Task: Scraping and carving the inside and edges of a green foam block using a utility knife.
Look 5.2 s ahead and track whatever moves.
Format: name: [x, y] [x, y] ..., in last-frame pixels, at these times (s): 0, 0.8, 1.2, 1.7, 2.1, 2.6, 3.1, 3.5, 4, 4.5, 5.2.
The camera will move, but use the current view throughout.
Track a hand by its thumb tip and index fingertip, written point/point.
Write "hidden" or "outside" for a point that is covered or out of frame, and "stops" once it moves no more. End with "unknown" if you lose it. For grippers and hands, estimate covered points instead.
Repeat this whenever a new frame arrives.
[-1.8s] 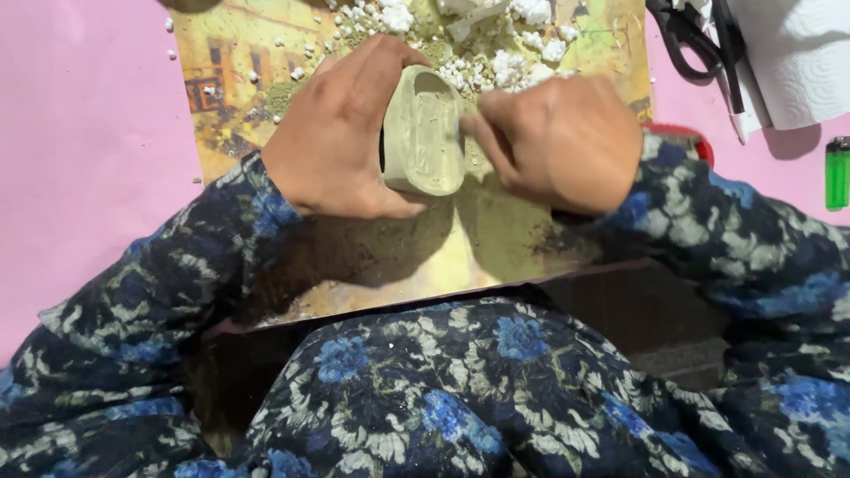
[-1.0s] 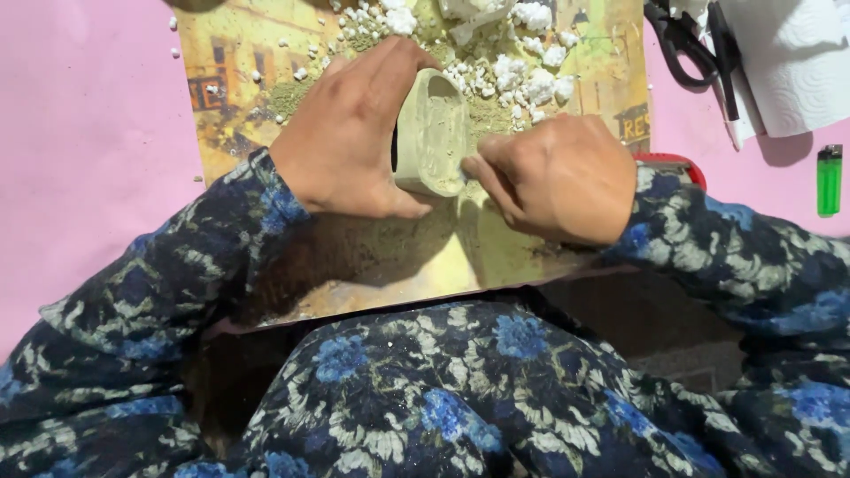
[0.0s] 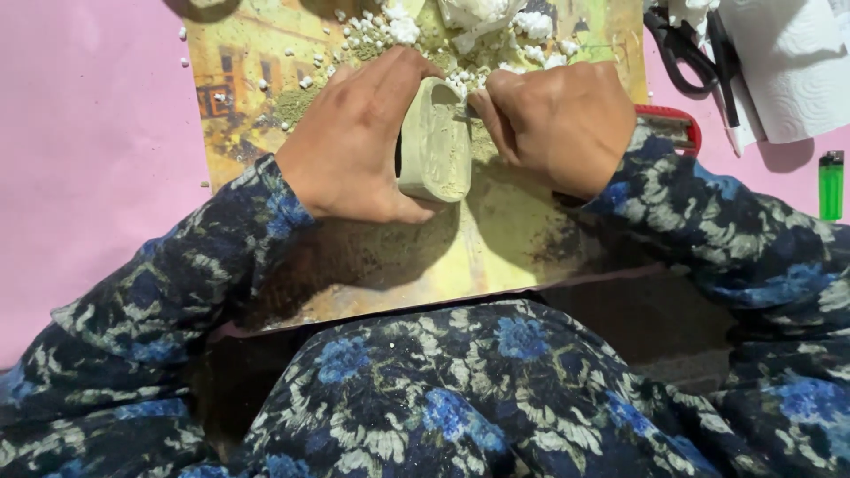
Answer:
green foam block: [434, 141] [429, 140] [435, 140] [388, 128] [400, 135] [406, 136] [406, 109] [399, 98] [414, 108] [409, 105] [421, 102]
small metal utility blade: [466, 113] [470, 153] [474, 122] [523, 134] [535, 138] [535, 148] [530, 149] [532, 143] [531, 140] [526, 142] [511, 144]
left hand: [434, 204]/[437, 72] [429, 203]/[431, 71] [428, 207]/[434, 68] [399, 196]/[389, 65] [409, 202]/[416, 55] [418, 199]/[433, 176] [424, 182]/[378, 60] [434, 156]/[365, 74] [410, 153]/[404, 48] [408, 147]/[395, 44] [445, 164]/[382, 86]
right hand: [473, 94]/[517, 112] [471, 147]/[514, 162] [476, 108]/[512, 128] [502, 156]/[561, 160] [542, 122]/[569, 164] [547, 135]/[569, 172] [537, 138]/[555, 169] [537, 132]/[560, 169] [535, 134]/[560, 174] [534, 130]/[553, 171] [526, 135]/[535, 170]

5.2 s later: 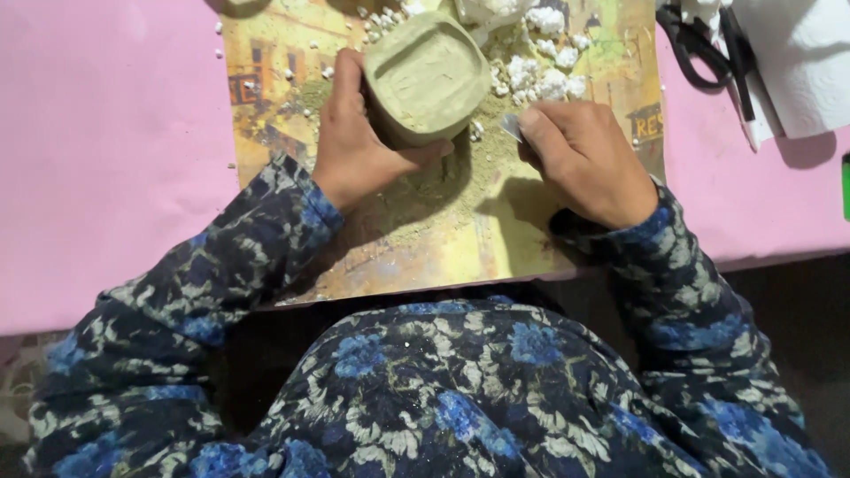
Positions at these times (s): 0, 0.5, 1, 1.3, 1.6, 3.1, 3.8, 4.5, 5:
green foam block: [424, 82] [415, 97] [415, 101] [416, 102] [418, 99] [419, 96] [421, 98] stops
small metal utility blade: [513, 126] [465, 91] [455, 110] [458, 102] [451, 103] [455, 109] [458, 108] [463, 106] [456, 124]
left hand: [447, 147]/[385, 66] [460, 166]/[381, 98] [451, 163]/[380, 108] [451, 162]/[379, 108] [448, 150]/[385, 108] [439, 152]/[386, 113] [444, 153]/[388, 106] [448, 155]/[390, 110] [451, 158]/[389, 109]
right hand: [528, 117]/[537, 154] [482, 78]/[499, 112] [470, 97]/[495, 127] [473, 94]/[498, 128] [462, 98]/[490, 131] [467, 105]/[493, 137] [468, 112]/[494, 147] [474, 106]/[500, 137] [472, 114]/[495, 139]

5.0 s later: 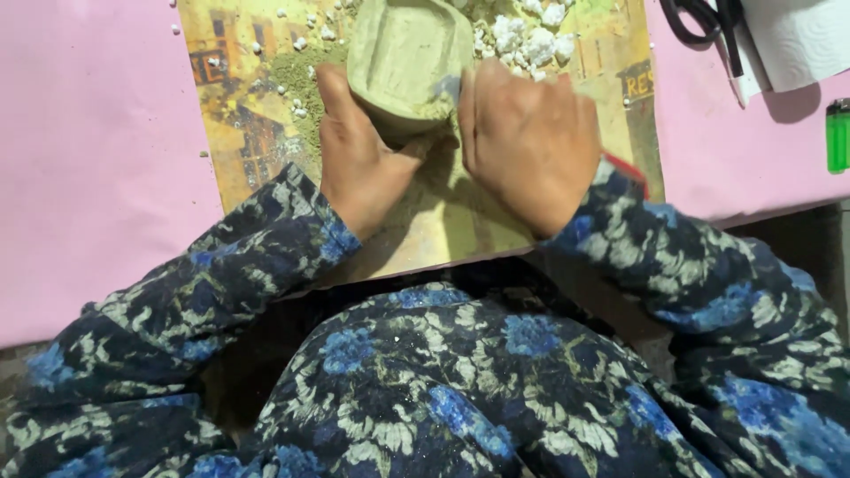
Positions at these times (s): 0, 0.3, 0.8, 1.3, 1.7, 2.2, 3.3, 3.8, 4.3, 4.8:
green foam block: [409, 64] [406, 62] [403, 62] [405, 63] [406, 59] [403, 58] [404, 60] [397, 54] [428, 76] [439, 80]
small metal utility blade: [448, 88] [448, 87] [449, 83] [452, 72] [437, 88] [448, 79] [566, 83] [539, 100] [525, 144] [511, 140]
left hand: [442, 127]/[369, 73] [445, 126]/[366, 73] [446, 123]/[367, 75] [452, 127]/[367, 71] [435, 122]/[371, 72] [445, 122]/[366, 72] [423, 137]/[447, 105] [400, 148]/outside [451, 187]/outside [461, 161]/outside
right hand: [466, 75]/[492, 103] [471, 77]/[495, 95] [466, 71]/[495, 105] [466, 63]/[495, 101] [455, 70]/[486, 101] [462, 74]/[493, 106] [551, 87]/[575, 118] [554, 95]/[560, 130] [546, 150]/[531, 137] [520, 156]/[535, 123]

